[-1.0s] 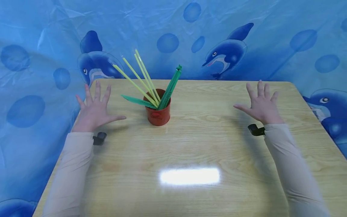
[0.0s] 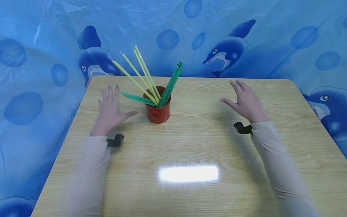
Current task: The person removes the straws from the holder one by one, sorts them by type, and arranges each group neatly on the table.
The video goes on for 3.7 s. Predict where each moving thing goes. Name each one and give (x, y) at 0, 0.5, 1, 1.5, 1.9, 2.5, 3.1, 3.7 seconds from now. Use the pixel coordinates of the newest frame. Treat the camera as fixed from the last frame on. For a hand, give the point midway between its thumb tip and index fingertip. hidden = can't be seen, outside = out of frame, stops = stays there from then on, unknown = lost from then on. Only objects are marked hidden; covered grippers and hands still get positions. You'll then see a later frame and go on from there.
green wrapped straw: hidden hidden (170, 87) (172, 88) (176, 85) (189, 77) (211, 71) (202, 83)
left hand: (130, 98) (155, 100) stops
right hand: (229, 90) (190, 91) (173, 92) (172, 91) (177, 88) (190, 81) (213, 72) (208, 80)

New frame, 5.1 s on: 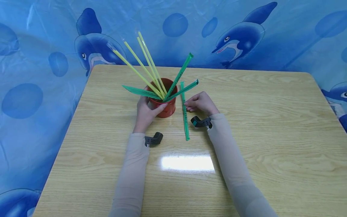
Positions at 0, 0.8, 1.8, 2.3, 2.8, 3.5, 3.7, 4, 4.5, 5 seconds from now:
green wrapped straw: (181, 92) (181, 92) (182, 91) (181, 91) (182, 90) (187, 86) (190, 84) (196, 80) (214, 74) (223, 76)

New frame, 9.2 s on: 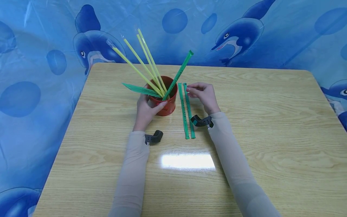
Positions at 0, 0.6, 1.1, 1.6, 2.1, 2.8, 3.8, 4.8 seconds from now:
green wrapped straw: (178, 75) (178, 75) (178, 76) (178, 76) (184, 75) (191, 73) (202, 70) (214, 67)
right hand: (190, 87) (183, 80) (180, 79) (180, 78) (186, 76) (194, 73) (207, 69) (220, 65)

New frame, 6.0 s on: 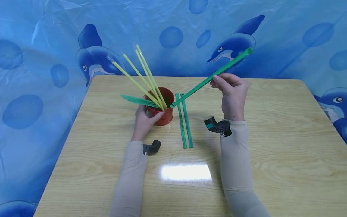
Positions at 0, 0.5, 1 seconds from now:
green wrapped straw: (211, 78) (210, 82) (206, 95)
right hand: (217, 75) (216, 79) (211, 88)

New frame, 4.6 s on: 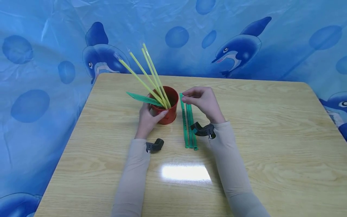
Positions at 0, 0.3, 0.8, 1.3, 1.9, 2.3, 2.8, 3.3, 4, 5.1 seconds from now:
green wrapped straw: (147, 100) (147, 100) (147, 100) (147, 99) (148, 104) (149, 104) (150, 103) (169, 86) (209, 74) (204, 106)
right hand: (185, 96) (181, 98) (164, 102) (154, 102) (153, 105) (154, 104) (155, 104) (169, 90) (210, 76) (207, 98)

